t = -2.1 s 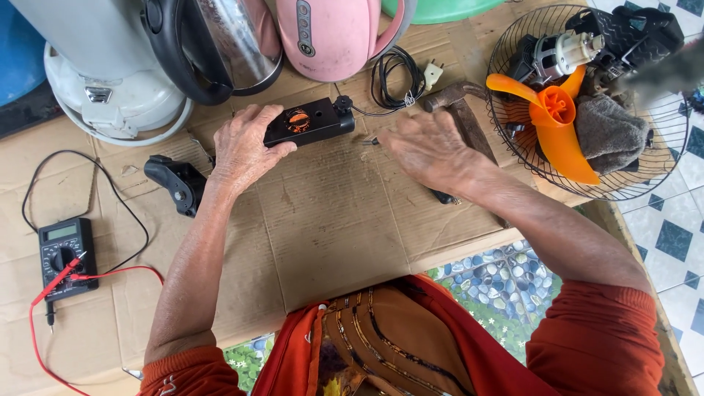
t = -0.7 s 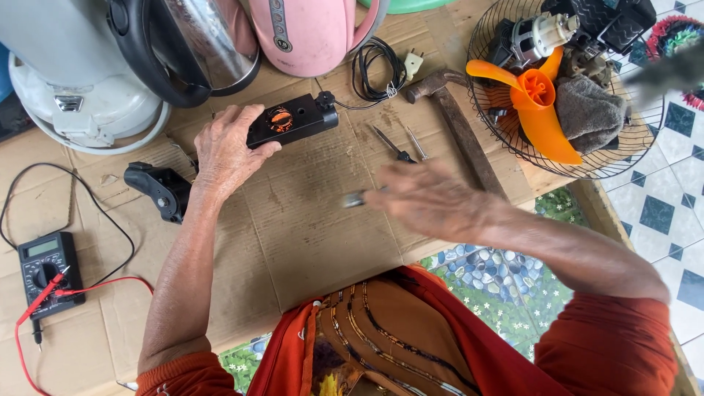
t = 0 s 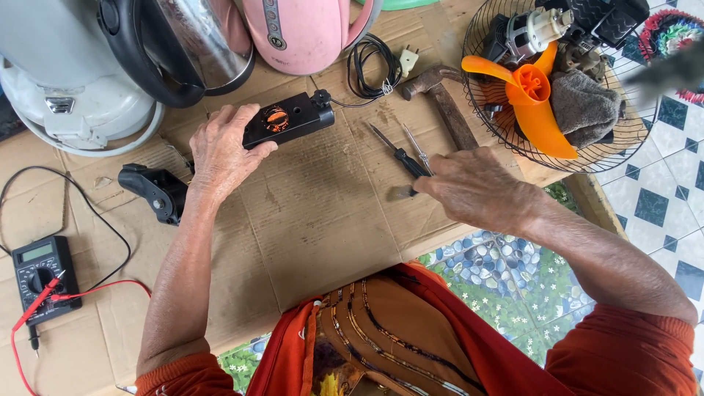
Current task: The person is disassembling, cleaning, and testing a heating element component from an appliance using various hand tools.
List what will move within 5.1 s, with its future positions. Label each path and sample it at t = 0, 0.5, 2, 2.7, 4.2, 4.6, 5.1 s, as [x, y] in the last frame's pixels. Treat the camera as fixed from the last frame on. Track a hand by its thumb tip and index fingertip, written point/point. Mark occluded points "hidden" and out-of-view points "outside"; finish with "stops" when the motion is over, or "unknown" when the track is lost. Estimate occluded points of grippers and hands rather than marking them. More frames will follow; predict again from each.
black heating appliance body with orange dial: [278, 122] [278, 121] [279, 122] [279, 125] [289, 142] [292, 144] [292, 157]
small paintbrush: [415, 191] [438, 200] [479, 147] [435, 127] [439, 143] stops
left hand: [270, 149]/[256, 111] [271, 147]/[258, 110] [271, 150]/[257, 111] [271, 152]/[257, 112] [284, 145]/[273, 124] [288, 157]/[273, 128] [300, 178]/[281, 143]
right hand: [444, 183]/[431, 190] [462, 197]/[460, 204] [514, 156]/[497, 158] [417, 151]/[425, 137] [312, 142]/[302, 118] [290, 97]/[313, 122] [295, 118]/[312, 124]

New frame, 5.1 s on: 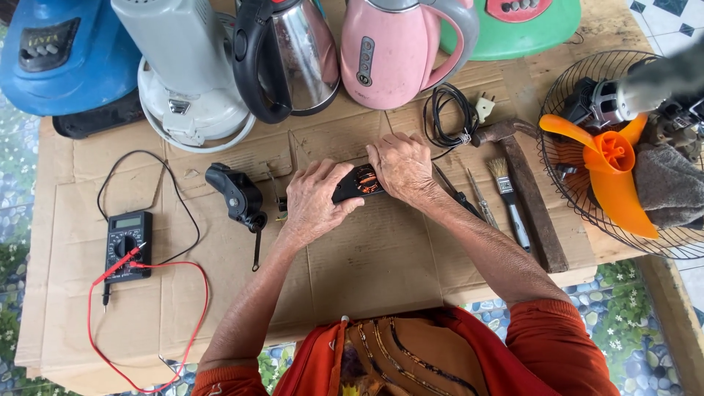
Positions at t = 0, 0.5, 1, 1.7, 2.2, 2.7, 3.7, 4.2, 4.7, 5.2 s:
black heating appliance body with orange dial: [357, 183] [363, 194] [365, 197] [367, 202] [368, 205] [357, 184] [356, 161] [360, 164] [376, 130] [446, 53]
coiled black power cord with white plug: [452, 116] [452, 116] [452, 116] [452, 116] [452, 116] [452, 116] [452, 116] [453, 113] [481, 99] [485, 88]
left hand: [361, 203]/[352, 169] [361, 217]/[355, 181] [362, 218]/[357, 183] [360, 227]/[358, 189] [365, 226]/[358, 192] [348, 219]/[329, 174] [352, 186]/[351, 140] [358, 187]/[361, 151] [377, 151]/[378, 108] [466, 84]/[415, 51]
right hand: [367, 147]/[381, 155] [380, 159]/[382, 171] [394, 210]/[375, 171] [396, 219]/[382, 175] [394, 220]/[385, 180] [397, 185]/[386, 162] [405, 179]/[396, 138] [472, 108]/[475, 92] [477, 89]/[474, 80] [444, 157]/[499, 62]

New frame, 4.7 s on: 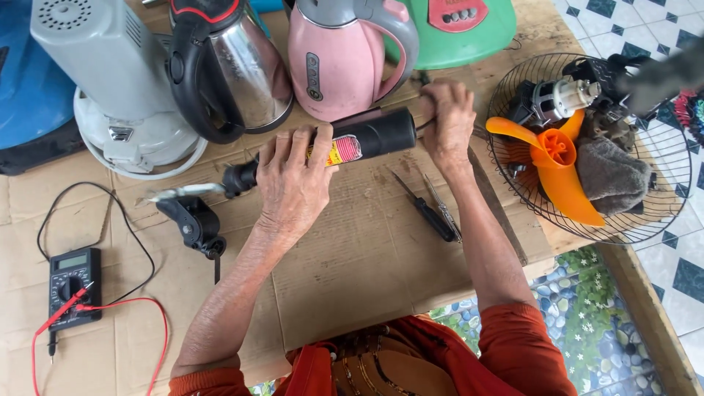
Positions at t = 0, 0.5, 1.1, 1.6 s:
black heating appliance body with orange dial: [328, 148] [377, 75] [549, 61] [591, 73]
coiled black power cord with white plug: [429, 110] [419, 106] [509, 19] [555, 24]
left hand: [333, 169]/[327, 128] [399, 104]/[348, 74] [428, 184]/[409, 132] [355, 223]/[346, 215]
right hand: [426, 101]/[421, 93] [389, 174]/[432, 79] [527, 80]/[575, 27] [587, 114]/[598, 54]

